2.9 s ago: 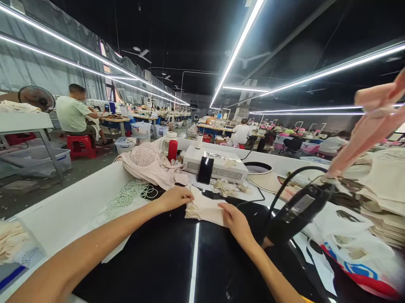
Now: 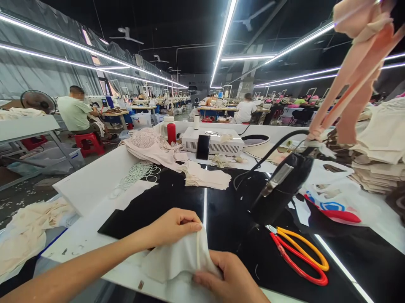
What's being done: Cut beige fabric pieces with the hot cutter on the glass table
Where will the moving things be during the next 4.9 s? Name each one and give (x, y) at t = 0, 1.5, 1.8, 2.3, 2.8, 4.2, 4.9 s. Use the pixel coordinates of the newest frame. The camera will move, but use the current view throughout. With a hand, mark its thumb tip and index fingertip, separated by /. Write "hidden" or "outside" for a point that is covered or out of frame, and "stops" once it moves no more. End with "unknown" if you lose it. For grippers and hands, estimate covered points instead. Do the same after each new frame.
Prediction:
black handheld hot cutter: (283, 187) (263, 183) (260, 183) (268, 187) (265, 185) (263, 183) (257, 183)
beige fabric piece: (182, 256) (183, 245) (180, 247) (180, 245) (178, 244) (177, 247) (176, 248)
left hand: (200, 226)/(199, 234) (218, 250)/(220, 262) (216, 249)/(220, 262) (217, 250)/(221, 262) (215, 249)/(220, 262) (223, 254)/(227, 248) (223, 254)/(226, 246)
right hand: (192, 278)/(205, 283) (242, 185)/(255, 173) (244, 184)/(250, 171) (252, 188)/(256, 175) (248, 188)/(253, 178) (246, 188)/(251, 176) (238, 190)/(245, 178)

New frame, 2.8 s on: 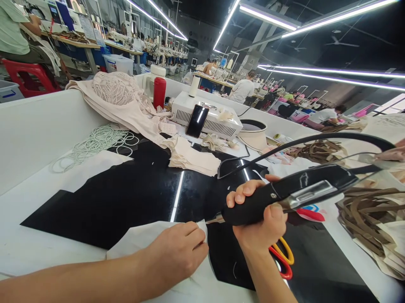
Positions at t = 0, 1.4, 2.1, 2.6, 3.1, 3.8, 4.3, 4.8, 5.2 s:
black handheld hot cutter: (286, 194) (290, 193) (280, 191) (276, 192) (272, 192) (348, 234) (335, 233) (343, 239) (340, 237)
beige fabric piece: (151, 238) (148, 241) (147, 241) (147, 241) (146, 241) (151, 227) (150, 225) (153, 226) (155, 227)
left hand: (193, 242)/(195, 255) (200, 247)/(206, 240) (201, 248)/(205, 239) (201, 246)/(205, 238) (199, 245)/(203, 237) (204, 243)/(205, 247) (216, 239)/(207, 247) (201, 242)/(208, 249) (199, 245)/(208, 251)
right hand: (267, 198)/(267, 180) (267, 200)/(271, 179) (253, 199)/(261, 179) (246, 197)/(256, 179) (242, 196)/(250, 179) (310, 239)/(310, 211) (297, 240)/(303, 212) (303, 248)/(310, 218) (301, 246)/(308, 216)

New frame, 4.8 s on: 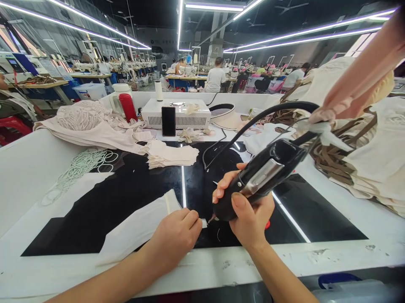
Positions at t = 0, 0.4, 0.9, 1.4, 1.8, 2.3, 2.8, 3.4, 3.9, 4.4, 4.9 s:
black handheld hot cutter: (258, 177) (257, 177) (257, 175) (251, 175) (258, 180) (255, 181) (255, 180) (235, 174) (226, 175) (237, 178) (232, 183)
left hand: (189, 225)/(197, 228) (187, 227)/(196, 229) (194, 225)/(199, 226) (197, 226)/(198, 227) (194, 228)/(196, 230) (189, 225)/(195, 227) (183, 225)/(189, 229) (184, 227)/(189, 233) (185, 228)/(188, 234) (183, 225)/(187, 233) (185, 227)/(189, 231)
right hand: (230, 193)/(240, 170) (229, 192)/(238, 170) (228, 186)/(238, 166) (221, 185)/(232, 167) (230, 192)/(239, 171) (225, 193)/(236, 173) (226, 194)/(236, 173) (209, 183)/(222, 166) (203, 182)/(216, 166) (213, 185)/(226, 167) (207, 192)/(218, 173)

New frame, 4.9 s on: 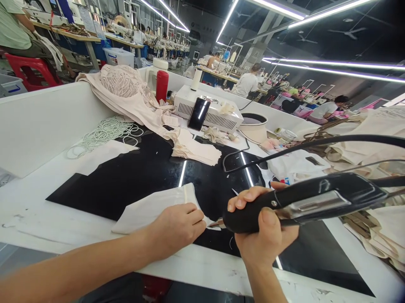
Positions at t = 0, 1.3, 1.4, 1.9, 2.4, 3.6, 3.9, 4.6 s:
black handheld hot cutter: (297, 203) (291, 181) (285, 178) (268, 169) (261, 169) (255, 178) (275, 181) (275, 187)
beige fabric piece: (156, 208) (175, 225) (173, 224) (172, 218) (170, 221) (169, 226) (165, 231) (171, 214)
left hand: (197, 222)/(199, 227) (182, 213)/(180, 219) (186, 203)/(186, 206) (194, 213)/(204, 201) (192, 216)/(205, 203) (192, 223)/(217, 198) (183, 209)/(188, 205) (184, 194)/(194, 195)
right hand: (261, 203)/(273, 186) (264, 179)/(270, 176) (258, 177)/(263, 176) (245, 168)/(253, 168) (240, 171)/(248, 171) (231, 180)/(239, 180) (250, 180)/(255, 181) (247, 187)/(256, 174)

